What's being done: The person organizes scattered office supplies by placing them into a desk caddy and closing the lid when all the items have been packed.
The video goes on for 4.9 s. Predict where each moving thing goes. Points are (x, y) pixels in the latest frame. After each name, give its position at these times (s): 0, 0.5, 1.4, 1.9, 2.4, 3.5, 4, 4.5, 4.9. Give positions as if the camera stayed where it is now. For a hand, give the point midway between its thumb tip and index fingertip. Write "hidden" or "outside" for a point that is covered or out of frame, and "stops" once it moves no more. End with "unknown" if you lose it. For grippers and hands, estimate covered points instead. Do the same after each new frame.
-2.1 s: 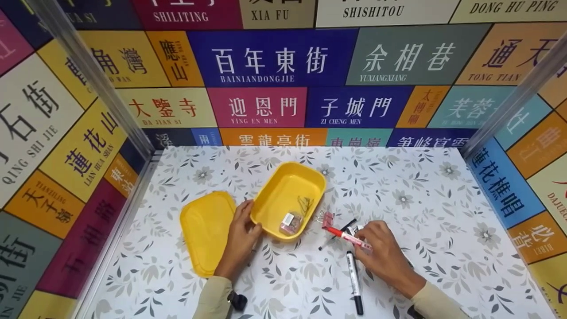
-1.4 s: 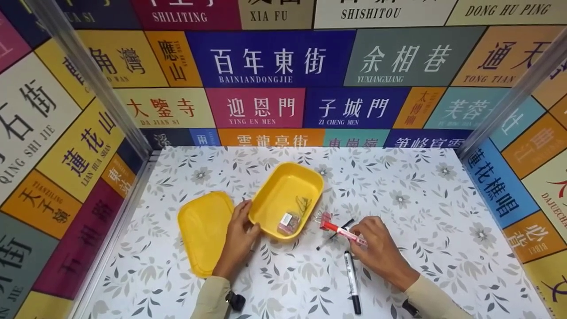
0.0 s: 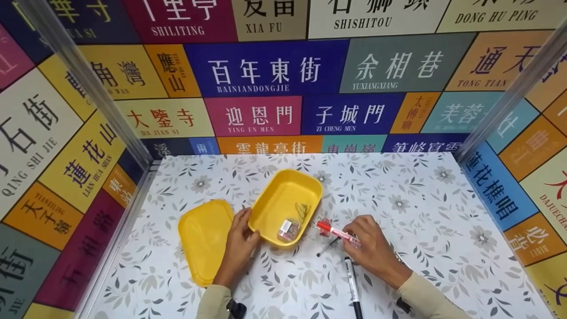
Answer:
red and white marker: (338, 232) (336, 230) (326, 227) (322, 226) (316, 223) (300, 218) (295, 216) (288, 214) (284, 213)
right hand: (351, 232) (350, 231) (339, 227) (334, 225) (329, 222) (312, 216) (307, 214) (300, 209) (304, 210)

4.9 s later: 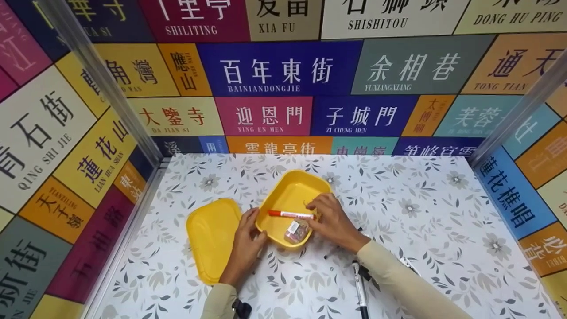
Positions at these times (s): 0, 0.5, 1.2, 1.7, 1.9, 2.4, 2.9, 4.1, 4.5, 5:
small white stapler: (408, 267) (408, 267) (408, 267) (408, 267) (408, 267) (408, 267) (410, 269) (402, 263) (392, 254) (375, 247)
right hand: (312, 211) (321, 224) (347, 243) (372, 251) (383, 254) (400, 256) (409, 262) (406, 261) (396, 253) (380, 246)

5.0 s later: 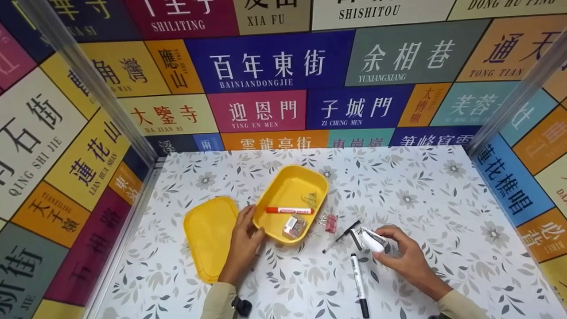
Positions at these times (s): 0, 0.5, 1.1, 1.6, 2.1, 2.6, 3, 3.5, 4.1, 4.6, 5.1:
small white stapler: (373, 240) (361, 236) (356, 232) (347, 226) (341, 219) (335, 215) (332, 213) (327, 210) (321, 208) (315, 206) (311, 204)
right hand: (379, 239) (367, 235) (361, 231) (353, 226) (349, 217) (342, 213) (339, 211) (334, 208) (327, 206) (321, 203) (316, 202)

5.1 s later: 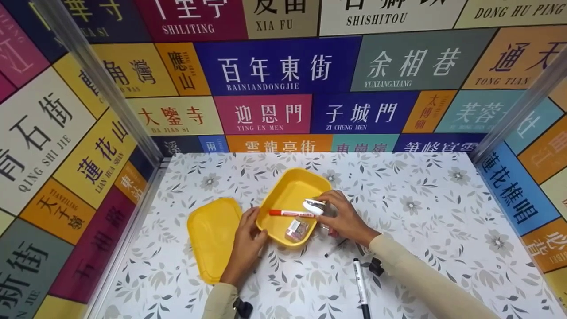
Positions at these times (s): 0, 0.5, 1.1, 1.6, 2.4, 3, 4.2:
right hand: (320, 205) (317, 204) (324, 201) (329, 204) (339, 210) (346, 221) (365, 236)

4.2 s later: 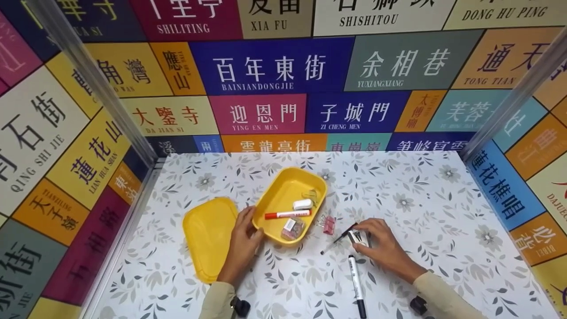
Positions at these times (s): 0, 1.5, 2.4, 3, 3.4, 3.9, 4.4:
white and metal staple remover: (358, 238) (359, 240) (359, 240) (358, 236) (357, 234) (354, 231) (348, 227)

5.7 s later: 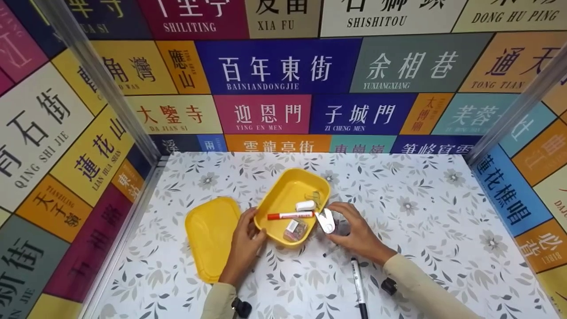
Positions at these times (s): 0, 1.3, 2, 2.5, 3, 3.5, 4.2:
white and metal staple remover: (325, 221) (302, 216) (289, 218) (285, 219) (279, 223) (273, 225) (273, 225)
right hand: (333, 218) (308, 215) (297, 215) (291, 216) (287, 220) (290, 216) (313, 221)

